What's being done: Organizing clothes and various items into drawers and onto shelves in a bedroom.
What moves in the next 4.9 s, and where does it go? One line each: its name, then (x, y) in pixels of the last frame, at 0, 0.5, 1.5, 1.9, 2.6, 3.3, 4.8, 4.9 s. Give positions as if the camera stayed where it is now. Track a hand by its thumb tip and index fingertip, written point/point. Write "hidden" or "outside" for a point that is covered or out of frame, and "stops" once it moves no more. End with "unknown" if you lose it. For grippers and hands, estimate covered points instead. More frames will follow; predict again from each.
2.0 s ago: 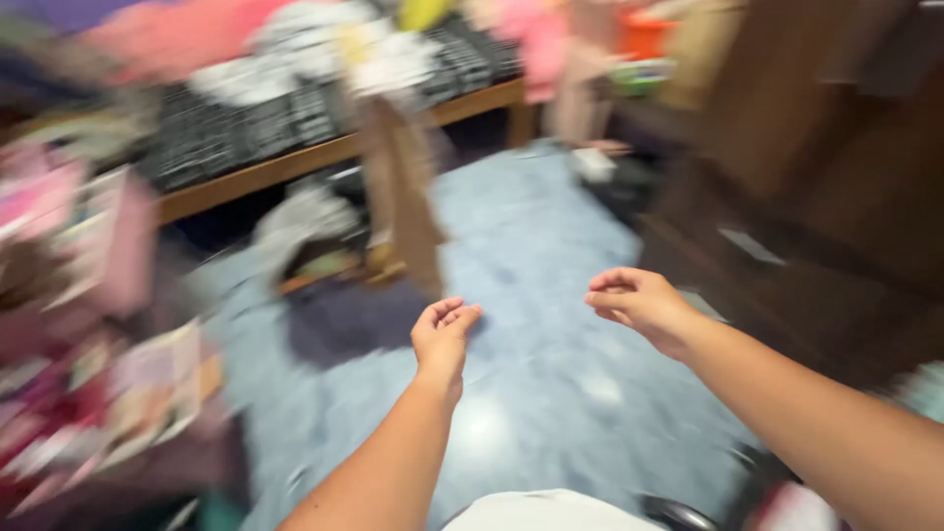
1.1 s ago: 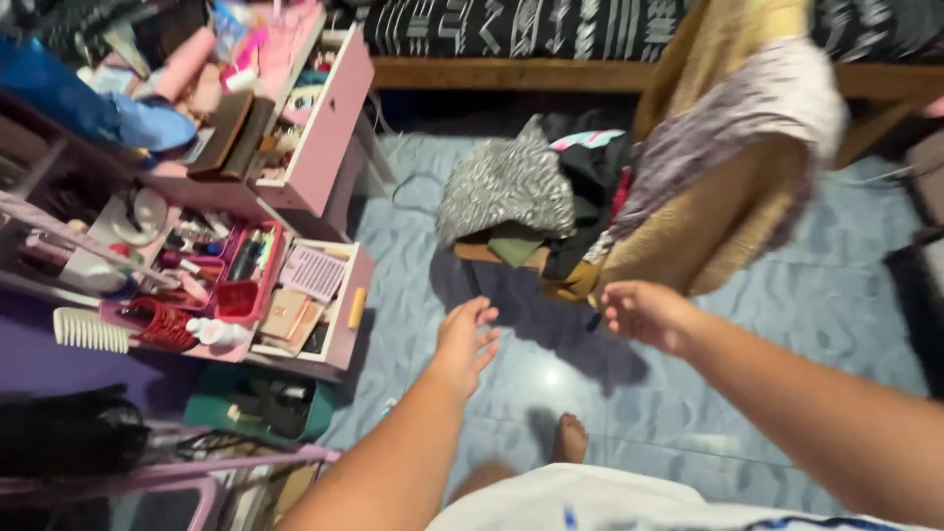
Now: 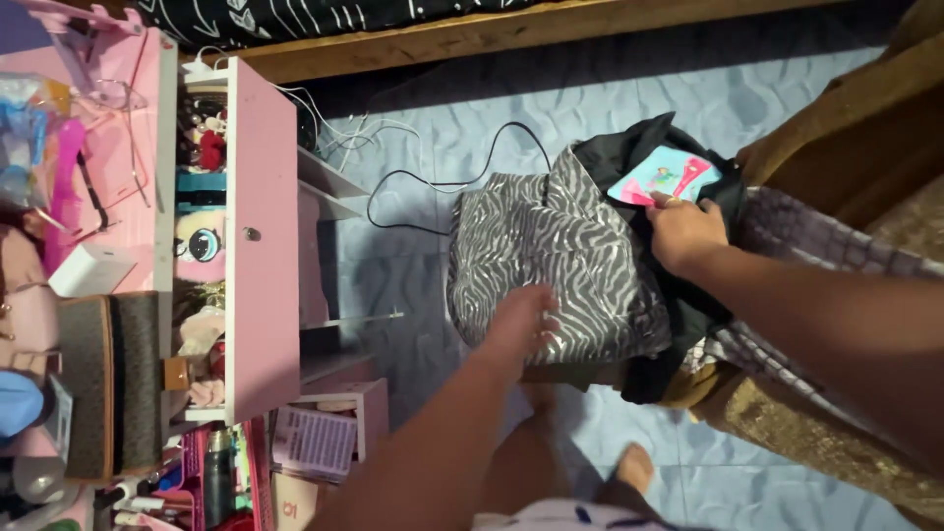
blue and pink wet wipes pack: (665, 178) (536, 288) (456, 493) (5, 474) outside outside hidden hidden
black garment: (664, 236) (664, 236) (664, 236) (664, 236) (641, 315) outside stops
left hand: (543, 291)/(551, 292) (512, 297)/(518, 290) (443, 417)/(452, 375) (103, 448)/(82, 417) (427, 341)/(459, 343) (519, 438)/(529, 444) unknown
right hand: (663, 229)/(650, 214) (553, 381)/(552, 374) (452, 395)/(441, 377) (387, 395)/(379, 416) (657, 419)/(658, 384) (674, 466)/(667, 409) unknown

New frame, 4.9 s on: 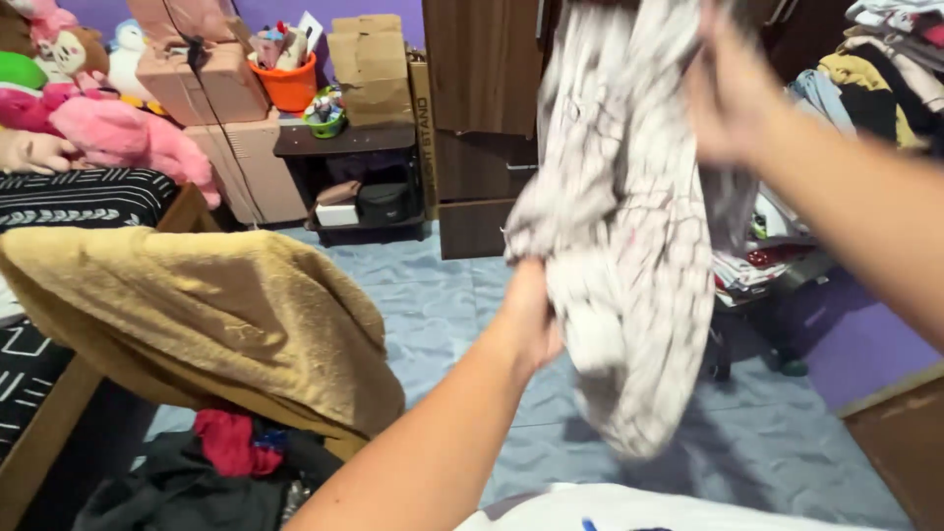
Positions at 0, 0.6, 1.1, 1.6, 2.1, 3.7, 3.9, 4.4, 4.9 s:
grey-white letter-patterned pants: (619, 229) (576, 372) (531, 394) (539, 343) (546, 358) (554, 210) (572, 219) (552, 222) (548, 280)
left hand: (566, 231)/(611, 240) (559, 272)/(559, 279) (433, 341)/(431, 320) (424, 264)/(422, 252) (438, 279)/(446, 259) (497, 305)/(526, 316) (448, 295)/(445, 283) (419, 218)/(421, 220) (365, 267)/(438, 276)
right hand: (701, 4)/(619, 53) (666, 290)/(672, 308) (634, 294)/(638, 296) (663, 262)/(647, 245) (675, 275)/(643, 279) (640, 24)/(611, 42) (638, 89)/(608, 108) (602, 274)/(566, 297) (601, 184)/(553, 199)

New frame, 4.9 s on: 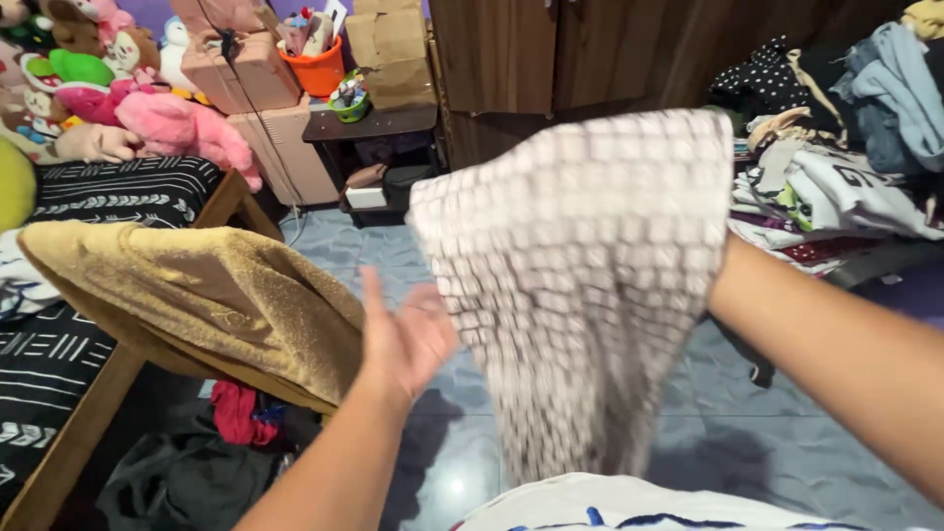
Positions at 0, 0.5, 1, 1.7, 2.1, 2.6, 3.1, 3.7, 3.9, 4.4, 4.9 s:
grey-white letter-patterned pants: (575, 280) (592, 250) (544, 344) (513, 230) (507, 226) (493, 170) (481, 197) (515, 354) (526, 315) (656, 182) outside
left hand: (367, 264)/(446, 276) (473, 235)/(518, 250) (454, 285)/(451, 281) (423, 220)/(414, 209) (424, 182)/(374, 86) (356, 94)/(310, 49) (332, 147)/(361, 119) (458, 312)/(469, 319) (456, 246)/(463, 249) (577, 127)/(559, 120) (846, 20)/outside
right hand: (636, 186)/(579, 200) (626, 205)/(558, 218) (599, 252)/(559, 252) (607, 165)/(622, 142) (575, 156)/(578, 111) (554, 89)/(555, 43) (636, 80)/(597, 98) (570, 282)/(552, 284) (616, 213)/(584, 228) (790, 150)/(917, 68) outside

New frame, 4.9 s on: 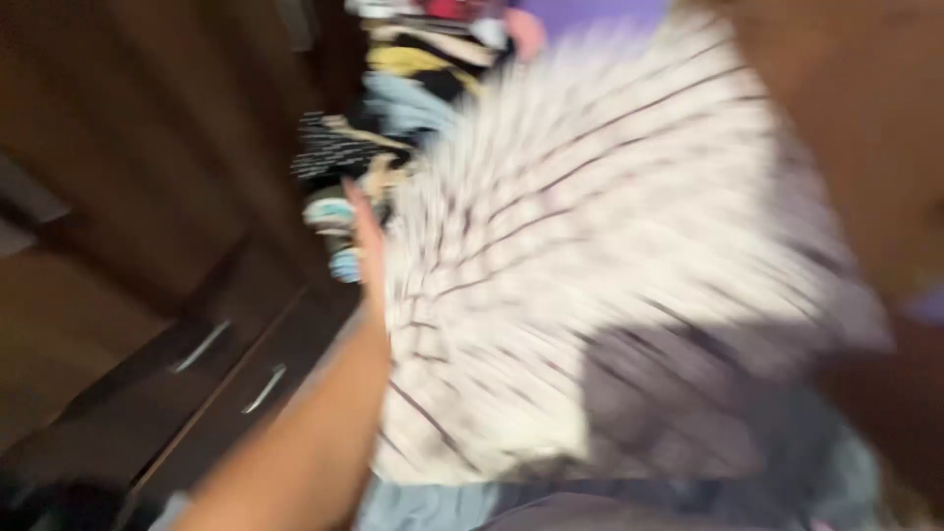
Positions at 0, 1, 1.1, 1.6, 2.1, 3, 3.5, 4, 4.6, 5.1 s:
grey-white letter-patterned pants: (605, 265) outside outside outside outside outside stops
left hand: (348, 176)/(452, 166) outside outside outside outside outside outside outside unknown
right hand: (724, 153)/(648, 165) outside outside outside outside outside outside outside outside outside

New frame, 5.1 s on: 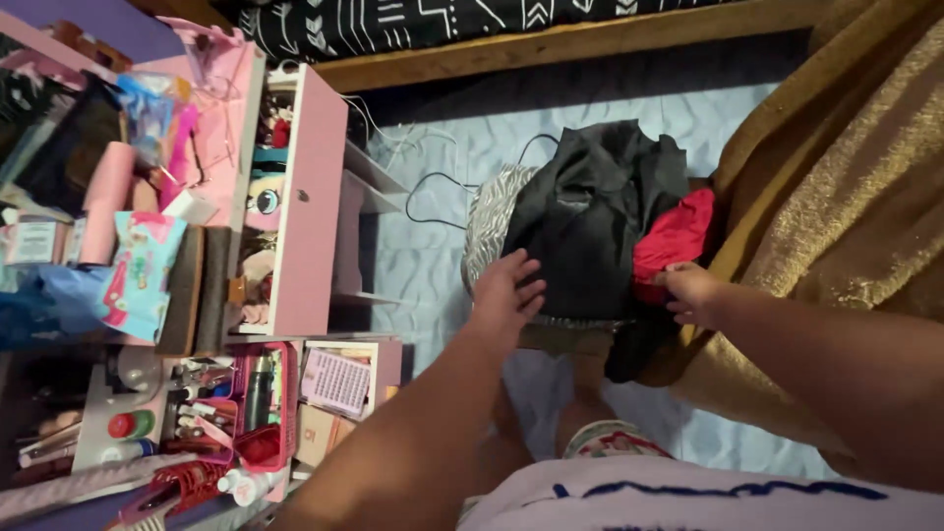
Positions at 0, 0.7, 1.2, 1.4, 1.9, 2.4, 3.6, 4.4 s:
red garment: (673, 240) (673, 240) (673, 240) (673, 240) hidden hidden (724, 252) (516, 281)
small blue hair clip: (651, 292) (660, 247) (452, 336) (330, 388) (129, 390) hidden hidden hidden
left hand: (520, 254)/(524, 254) (514, 242)/(516, 249) (400, 337)/(405, 333) (337, 402)/(363, 406) outside/(121, 527) outside (431, 386)/(432, 371) (511, 358)/(521, 320)
right hand: (654, 279)/(664, 270) (641, 262)/(657, 245) (534, 326)/(545, 316) (326, 387)/(326, 383) (100, 410)/(109, 389) (128, 410)/(120, 403) (683, 333)/(682, 310) (518, 357)/(498, 335)

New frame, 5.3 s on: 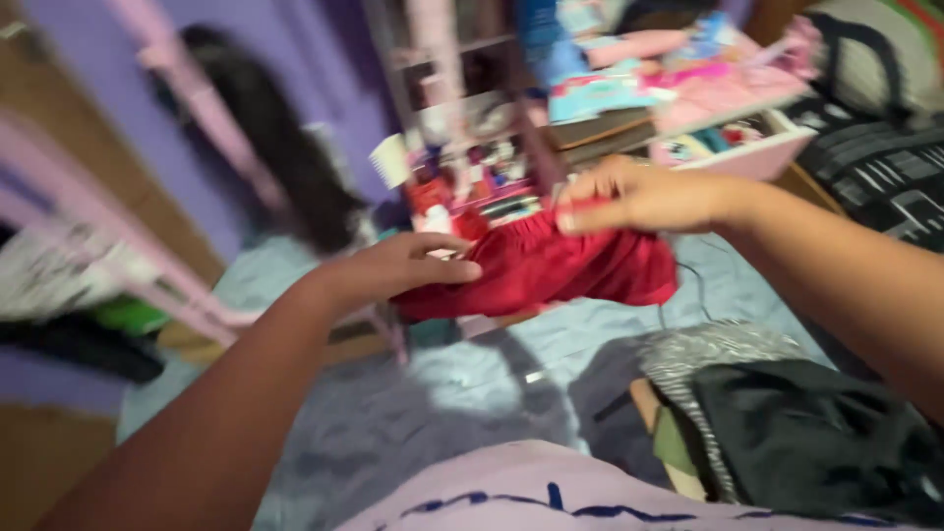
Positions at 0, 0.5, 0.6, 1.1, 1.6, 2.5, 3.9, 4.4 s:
red garment: (546, 270) (149, 476) outside outside outside (11, 231) hidden hidden
left hand: (467, 260)/(469, 246) outside/(76, 364) outside/(32, 414) outside outside outside (524, 334)/(528, 346) (630, 275)/(633, 287)
right hand: (566, 226)/(566, 240) (21, 498)/(13, 455) outside outside outside (53, 190)/(53, 164) (665, 513)/(663, 518) (786, 421)/(783, 431)

